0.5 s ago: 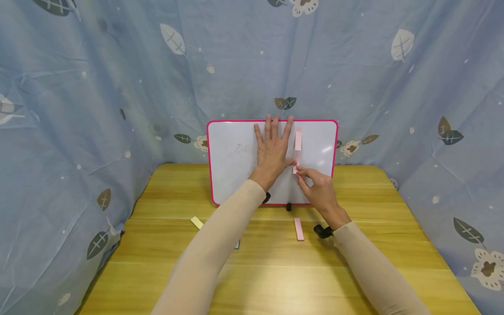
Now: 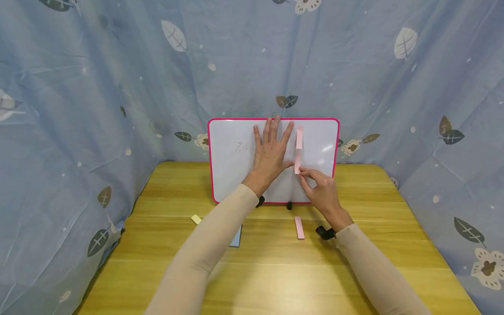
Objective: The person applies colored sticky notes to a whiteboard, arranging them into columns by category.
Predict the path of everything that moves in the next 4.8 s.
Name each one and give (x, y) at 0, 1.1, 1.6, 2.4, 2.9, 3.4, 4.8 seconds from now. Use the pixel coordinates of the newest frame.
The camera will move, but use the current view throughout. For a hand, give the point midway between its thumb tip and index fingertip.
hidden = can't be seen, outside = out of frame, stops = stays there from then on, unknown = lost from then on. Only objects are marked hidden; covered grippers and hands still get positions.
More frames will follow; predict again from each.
left hand: (292, 145) (290, 177) (290, 201) (293, 226) (294, 228) (294, 227) (299, 231)
right hand: (298, 175) (300, 193) (300, 209) (299, 227) (297, 232) (297, 233) (298, 228)

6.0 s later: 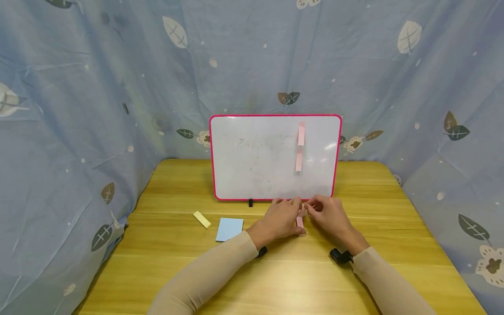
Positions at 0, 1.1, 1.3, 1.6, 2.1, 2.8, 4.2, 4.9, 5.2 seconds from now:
pink sticky note strip: (303, 209) (309, 196) (310, 195) (312, 193) (313, 187) (301, 184) stops
left hand: (301, 223) (303, 229) (303, 228) (303, 220) (300, 199) (290, 190) stops
right hand: (304, 207) (311, 197) (315, 194) (316, 194) (314, 194) (301, 194) (298, 192) (299, 195) (298, 196)

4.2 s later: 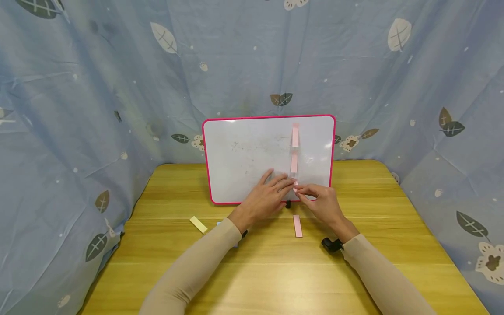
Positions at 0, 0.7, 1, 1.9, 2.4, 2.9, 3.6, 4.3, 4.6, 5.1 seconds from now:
blue sticky note pad: (213, 242) (213, 242) (213, 242) (213, 242) (213, 242) (215, 236) (221, 234) (244, 228) (257, 228) (262, 227)
left hand: (288, 195) (288, 195) (287, 195) (280, 204) (257, 209) (232, 232) (231, 235) (252, 229) (265, 229) (262, 229)
right hand: (294, 194) (295, 197) (294, 198) (294, 197) (296, 201) (296, 208) (288, 214) (273, 222) (267, 229) (266, 235)

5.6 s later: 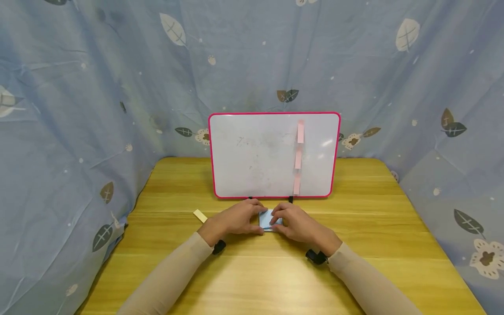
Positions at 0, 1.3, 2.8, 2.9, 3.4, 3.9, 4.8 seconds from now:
blue square sticky note: (269, 219) (271, 208) (288, 178) (287, 175) (279, 161) (276, 147) (271, 127)
left hand: (263, 222) (263, 217) (265, 225) (265, 223) (262, 186) (256, 135) (262, 114)
right hand: (270, 228) (275, 206) (294, 182) (293, 181) (285, 170) (281, 154) (272, 133)

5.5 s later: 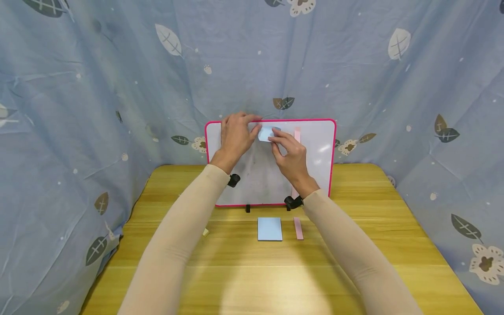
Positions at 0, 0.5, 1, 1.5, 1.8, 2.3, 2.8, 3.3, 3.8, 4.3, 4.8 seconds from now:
left hand: (259, 121) (258, 121) (258, 121) (257, 122) (258, 122) (256, 126) (251, 141) (254, 173) (259, 205) (259, 223) (259, 227)
right hand: (268, 139) (267, 141) (258, 146) (260, 145) (270, 143) (272, 148) (266, 177) (266, 205) (264, 222) (264, 230) (264, 232)

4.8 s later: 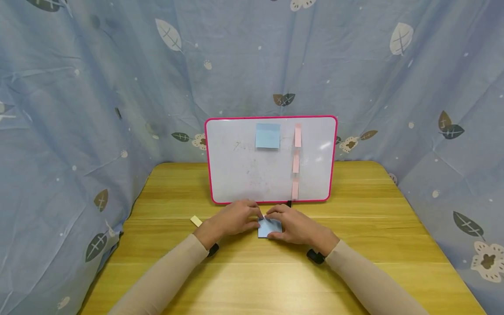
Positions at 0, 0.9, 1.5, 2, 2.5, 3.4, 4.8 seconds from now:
blue square sticky note: hidden (266, 223) (266, 224) (267, 220) (268, 214) (273, 206) (268, 170)
left hand: (259, 224) (258, 226) (258, 227) (259, 228) (259, 223) (263, 229) (254, 191)
right hand: (264, 229) (267, 230) (266, 229) (268, 220) (271, 215) (278, 204) (272, 177)

